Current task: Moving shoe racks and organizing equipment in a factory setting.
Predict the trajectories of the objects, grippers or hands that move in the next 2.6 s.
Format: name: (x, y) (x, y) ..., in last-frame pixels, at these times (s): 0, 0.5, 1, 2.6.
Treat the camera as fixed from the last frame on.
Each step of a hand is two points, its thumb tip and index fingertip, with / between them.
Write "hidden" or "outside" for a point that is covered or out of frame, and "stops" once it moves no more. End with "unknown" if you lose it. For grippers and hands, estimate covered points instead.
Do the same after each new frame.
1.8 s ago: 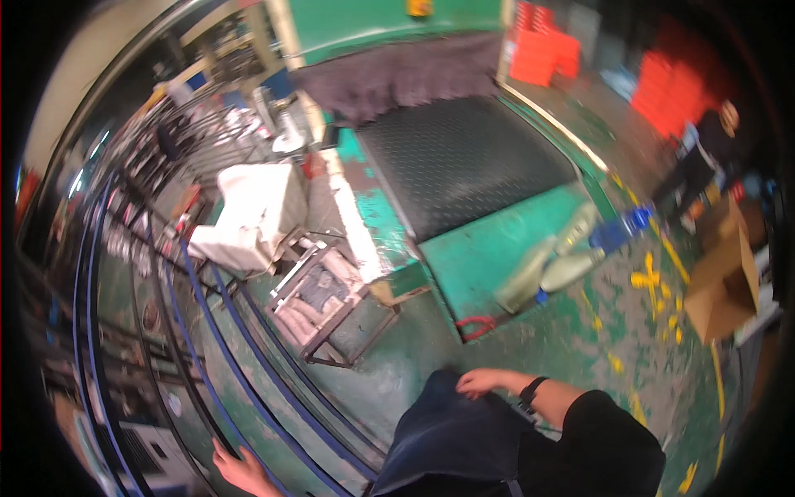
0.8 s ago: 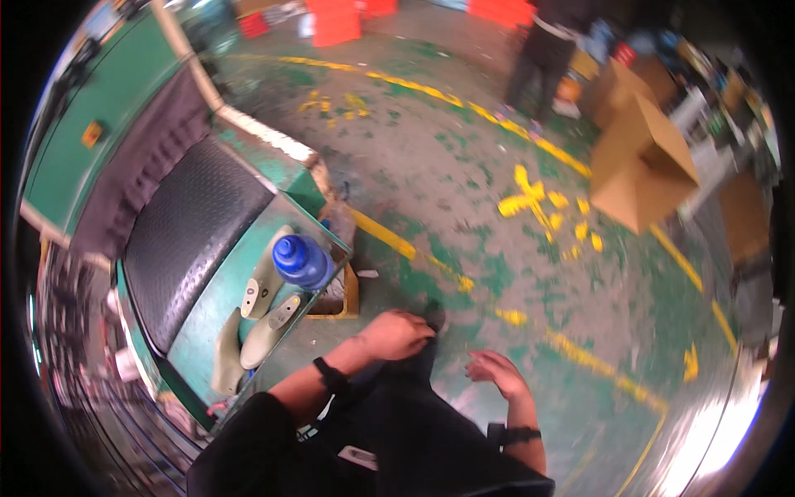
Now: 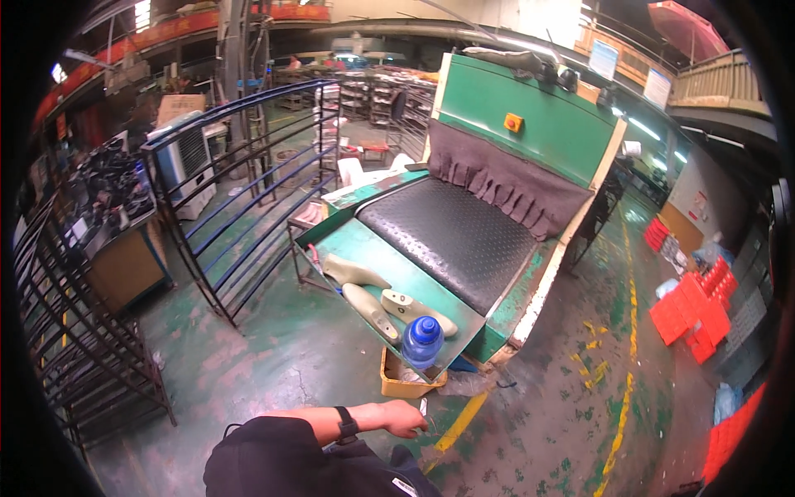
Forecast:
left hand: (412, 436)/(423, 429) (460, 427)/(468, 417) (525, 346)/(524, 322) (515, 326)/(497, 316)
right hand: (532, 493)/(535, 493) (576, 493)/(575, 493) (600, 443)/(595, 445) (517, 214)/(520, 218)

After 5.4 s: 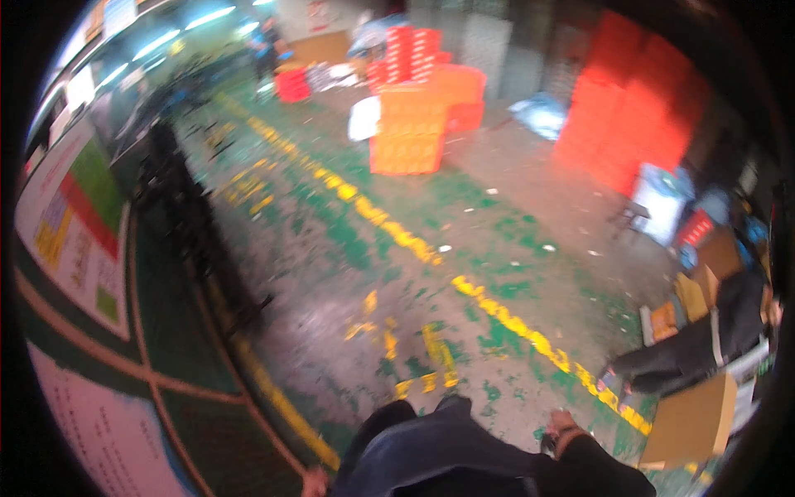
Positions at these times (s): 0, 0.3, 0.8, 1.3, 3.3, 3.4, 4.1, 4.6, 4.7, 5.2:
left hand: (319, 422)/(323, 422) (271, 349)/(271, 347) (274, 324)/(277, 328) (251, 253)/(255, 258) (222, 157)/(223, 161) (222, 157)/(223, 161) (215, 143)/(217, 146) (218, 132)/(219, 135) (221, 135)/(223, 137) (201, 137)/(202, 141)
right hand: (563, 413)/(559, 418) (503, 434)/(504, 439) (425, 266)/(428, 269) (337, 183)/(337, 185) (202, 119)/(203, 121) (197, 119)/(198, 121) (121, 140)/(123, 142) (110, 146)/(107, 151) (111, 145)/(107, 149) (140, 143)/(143, 145)

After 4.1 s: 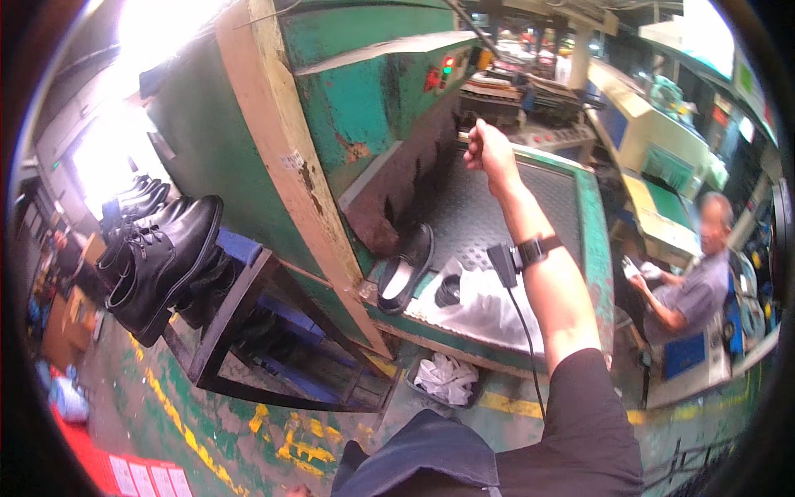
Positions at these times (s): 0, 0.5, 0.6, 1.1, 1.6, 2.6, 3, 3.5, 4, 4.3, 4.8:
left hand: (301, 473)/(305, 475) outside outside (284, 453)/(277, 443) (279, 419)/(264, 381) (288, 401)/(302, 394) (292, 390)/(306, 387) (288, 386)/(300, 385) (286, 385)/(300, 386) (294, 384)/(307, 384) (282, 390)/(295, 391)
right hand: (482, 122)/(471, 138) (434, 82)/(438, 80) (434, 84)/(437, 78) (434, 241)/(431, 264) (462, 438)/(455, 445) (405, 472)/(397, 476) outside (463, 479)/(455, 480) (472, 466)/(463, 470) (477, 467)/(470, 472) (445, 475)/(442, 477)

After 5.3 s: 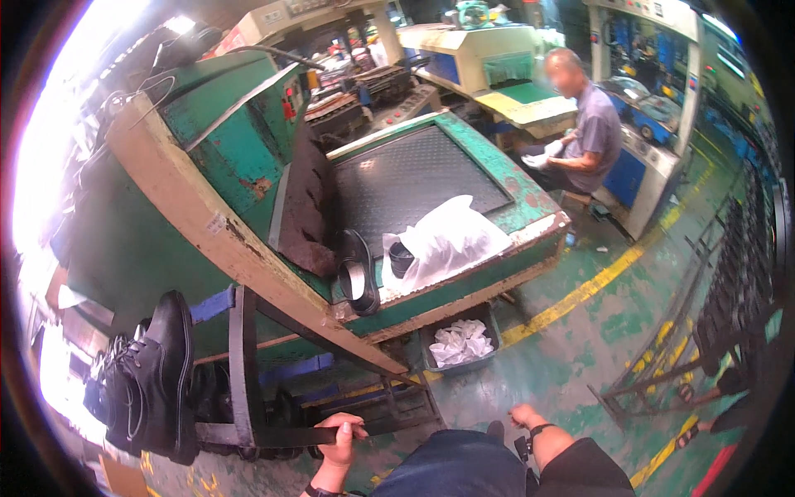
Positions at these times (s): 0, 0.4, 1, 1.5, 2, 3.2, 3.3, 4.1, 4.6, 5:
left hand: (347, 425)/(357, 422) (367, 417)/(371, 409) (347, 420)/(352, 411) (331, 415)/(342, 411) stops
right hand: (509, 412)/(508, 417) (498, 444)/(497, 446) (531, 451)/(528, 451) (551, 433)/(547, 434) stops

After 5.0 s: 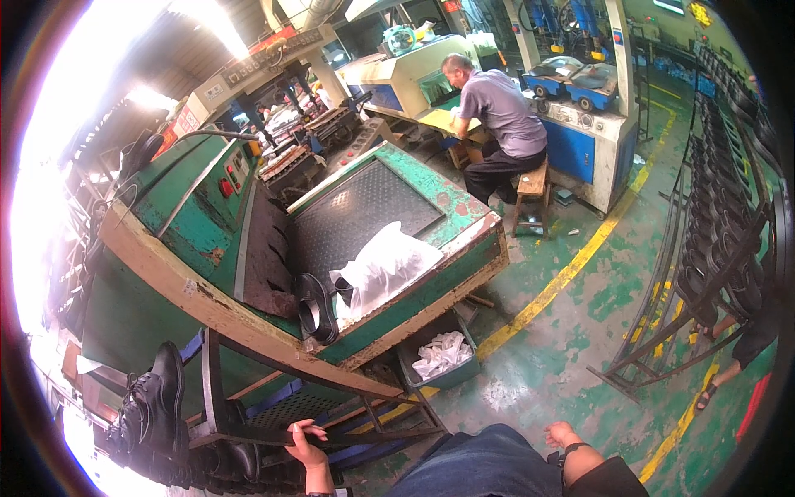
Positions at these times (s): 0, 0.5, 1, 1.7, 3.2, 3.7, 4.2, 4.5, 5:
left hand: (294, 426)/(308, 422) (298, 425)/(315, 423) (310, 426)/(322, 425) (323, 433)/(332, 429) (303, 445)/(311, 438) (315, 437)/(321, 431) outside outside outside
right hand: (549, 429)/(545, 431) (544, 417)/(542, 417) (439, 226)/(448, 200) (313, 265)/(311, 271) (230, 181)/(232, 195) (278, 286)/(286, 296) (490, 378)/(497, 378) (448, 450)/(454, 448) outside

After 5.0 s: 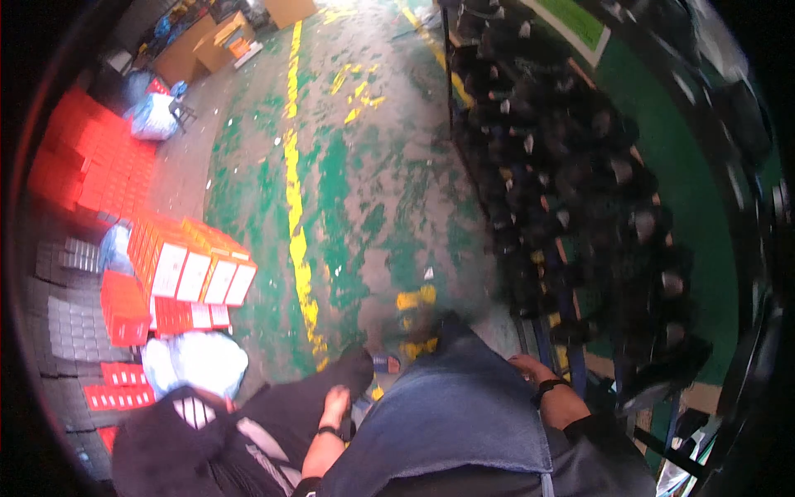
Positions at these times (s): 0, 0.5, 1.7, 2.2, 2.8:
left hand: (349, 391)/(351, 391) (320, 295)/(321, 298) (303, 75)/(304, 77) (322, 27)/(322, 30) (341, 1)/(342, 4)
right hand: (505, 362)/(504, 365) (462, 224)/(463, 230) (399, 40)/(402, 46) (404, 38)/(403, 41) outside

